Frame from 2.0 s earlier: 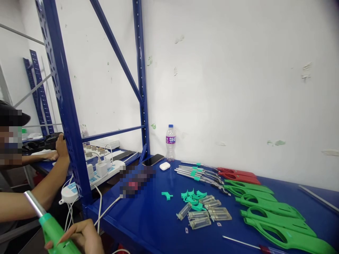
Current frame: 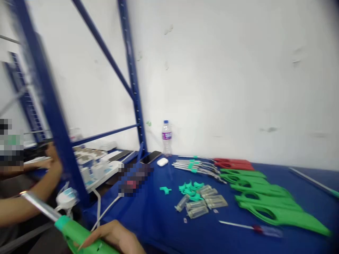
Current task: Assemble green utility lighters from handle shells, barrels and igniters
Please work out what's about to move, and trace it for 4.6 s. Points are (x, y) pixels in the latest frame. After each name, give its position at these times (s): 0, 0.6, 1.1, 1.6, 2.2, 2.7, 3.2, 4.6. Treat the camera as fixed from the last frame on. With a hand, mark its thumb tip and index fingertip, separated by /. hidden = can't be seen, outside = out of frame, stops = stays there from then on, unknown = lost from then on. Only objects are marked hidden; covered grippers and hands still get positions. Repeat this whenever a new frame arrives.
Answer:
green utility lighter: hidden hidden outside outside outside (254, 234) (248, 229) (248, 229)

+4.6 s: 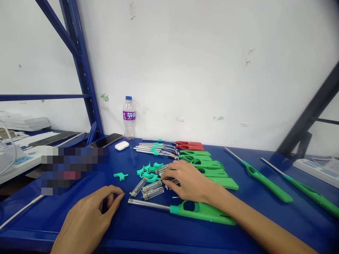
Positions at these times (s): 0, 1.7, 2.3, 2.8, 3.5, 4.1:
screwdriver with red and clear handle: (176, 198) (176, 198) (176, 198) (176, 198) (181, 193) (311, 168)
left hand: (123, 194)/(120, 196) (127, 186)/(124, 181) (203, 195)/(207, 202) (218, 201)/(225, 204) (214, 201)/(226, 200) (224, 195)/(234, 199)
right hand: (163, 182)/(161, 182) (172, 174)/(175, 178) (208, 188)/(202, 208) (238, 174)/(228, 173) (209, 191)/(200, 190) (310, 174)/(304, 175)

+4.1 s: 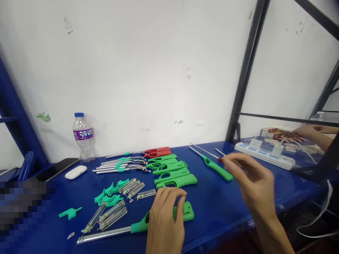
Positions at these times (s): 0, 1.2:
green utility lighter: (145, 224) (154, 218)
screwdriver with red and clear handle: (217, 158) (214, 180)
left hand: (180, 196)/(188, 197) (186, 204)/(196, 192)
right hand: (223, 160)/(222, 162) (209, 169)/(206, 185)

